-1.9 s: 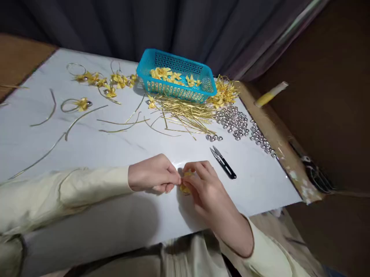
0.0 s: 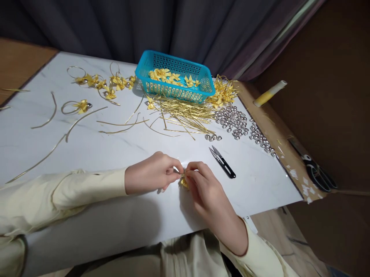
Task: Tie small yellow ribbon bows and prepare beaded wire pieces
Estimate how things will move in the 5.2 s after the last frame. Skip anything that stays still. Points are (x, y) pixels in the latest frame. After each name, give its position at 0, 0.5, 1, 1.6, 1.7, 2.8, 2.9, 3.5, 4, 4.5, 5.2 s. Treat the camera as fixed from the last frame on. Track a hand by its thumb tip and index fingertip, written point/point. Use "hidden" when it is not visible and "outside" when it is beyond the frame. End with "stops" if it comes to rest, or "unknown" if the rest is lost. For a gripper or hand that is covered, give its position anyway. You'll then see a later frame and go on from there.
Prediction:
yellow ribbon bow with gold loop and bead: (184, 182) (184, 181) (184, 182) (185, 182) (185, 183) (185, 180) (186, 181) (187, 176) stops
left hand: (178, 176)/(182, 180) (179, 176)/(176, 185) (181, 180)/(181, 187) (180, 179)/(180, 186) (181, 180)/(181, 186) (182, 172)/(177, 183) (182, 173)/(177, 183) (182, 167)/(184, 173) (186, 168)/(182, 184) (184, 169)/(182, 179) (185, 168)/(187, 177)
right hand: (193, 180)/(182, 182) (193, 180)/(182, 183) (192, 179)/(181, 181) (192, 179)/(181, 180) (193, 178)/(181, 180) (193, 177)/(183, 178) (193, 176)/(184, 178) (197, 175)/(186, 176) (195, 174)/(185, 175) (193, 171)/(186, 176) (194, 170)/(186, 175)

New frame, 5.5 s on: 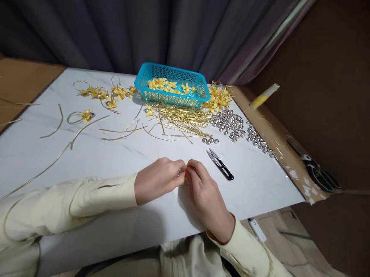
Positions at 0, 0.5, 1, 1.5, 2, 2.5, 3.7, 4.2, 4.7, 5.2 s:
left hand: (181, 172)/(182, 178) (183, 170)/(172, 187) (183, 172)/(183, 178) (184, 167)/(179, 178) (185, 169)/(173, 176) (181, 169)/(182, 176) (183, 171)/(184, 179) (180, 168)/(184, 170) (183, 163)/(182, 168) (185, 169)/(188, 168)

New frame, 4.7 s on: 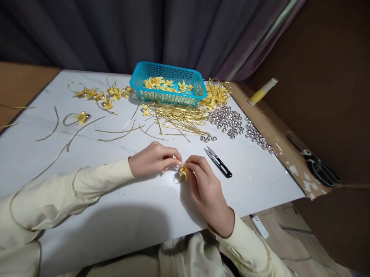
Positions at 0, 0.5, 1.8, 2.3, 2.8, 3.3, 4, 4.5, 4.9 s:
left hand: (180, 161)/(180, 166) (182, 167)/(185, 166) (174, 176)/(187, 169) (181, 165)/(183, 169) (180, 164)/(181, 167) (181, 164)/(180, 168) (180, 164)/(181, 170) stops

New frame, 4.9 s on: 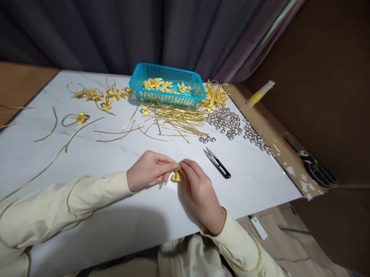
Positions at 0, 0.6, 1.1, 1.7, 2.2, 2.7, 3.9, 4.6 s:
yellow ribbon bow with gold loop and bead: (176, 175) (176, 177) (177, 175) (177, 175) (175, 178) (173, 179) (163, 166) (157, 165)
left hand: (178, 164)/(179, 172) (179, 169)/(172, 184) (178, 168)/(177, 179) (178, 170)/(179, 179) (178, 173)/(178, 182) (174, 174)/(176, 183) (169, 158)/(154, 181) (141, 160)/(140, 162)
right hand: (185, 173)/(176, 166) (184, 174)/(173, 170) (188, 171)/(178, 164) (191, 177)/(176, 171) (189, 176)/(177, 174) (189, 182)/(178, 178) (173, 173)/(168, 165) (156, 159)/(159, 158)

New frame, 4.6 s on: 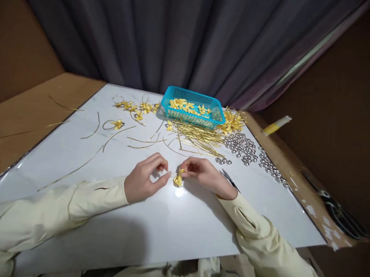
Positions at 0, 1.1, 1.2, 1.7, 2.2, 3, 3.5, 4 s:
yellow ribbon bow with gold loop and bead: (179, 178) (173, 185) (173, 186) (173, 186) (172, 190) (169, 190) stops
left hand: (169, 172)/(166, 174) (176, 180)/(163, 191) (176, 180)/(162, 191) (175, 181)/(162, 190) (175, 182)/(160, 190) (173, 182)/(165, 191) (174, 184)/(169, 190) (175, 183)/(166, 190)
right hand: (179, 173)/(181, 172) (182, 176)/(170, 177) (180, 178)/(170, 179) (180, 178)/(171, 180) (183, 178)/(171, 181) (185, 178)/(174, 185) (185, 179)/(178, 178) (183, 178)/(174, 181)

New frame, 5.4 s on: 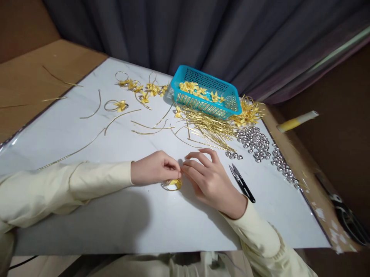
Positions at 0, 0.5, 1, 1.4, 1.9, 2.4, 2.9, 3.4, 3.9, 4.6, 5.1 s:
yellow ribbon bow with gold loop and bead: (174, 183) (174, 184) (173, 186) (173, 186) (179, 183) (178, 183) (178, 186) (177, 188) (179, 188) (178, 191) (179, 192)
black thread snips: (242, 184) (242, 184) (242, 184) (242, 184) (243, 184) (243, 177) (214, 191) (194, 185) (194, 183) (195, 184) (199, 185)
left hand: (181, 176)/(178, 182) (180, 179)/(177, 184) (180, 181)/(179, 186) (178, 181)/(177, 187) (186, 182)/(182, 183) (186, 176)/(184, 179) (187, 181)/(185, 182) (187, 182)/(186, 185) stops
right hand: (189, 172)/(180, 173) (192, 176)/(178, 171) (196, 170)/(186, 168) (192, 175)/(184, 178) (240, 173)/(242, 167) (247, 184)/(242, 182) (204, 193)/(196, 190) (194, 182)/(211, 201) (197, 184)/(207, 204) (196, 181)/(206, 201) (197, 181)/(194, 195)

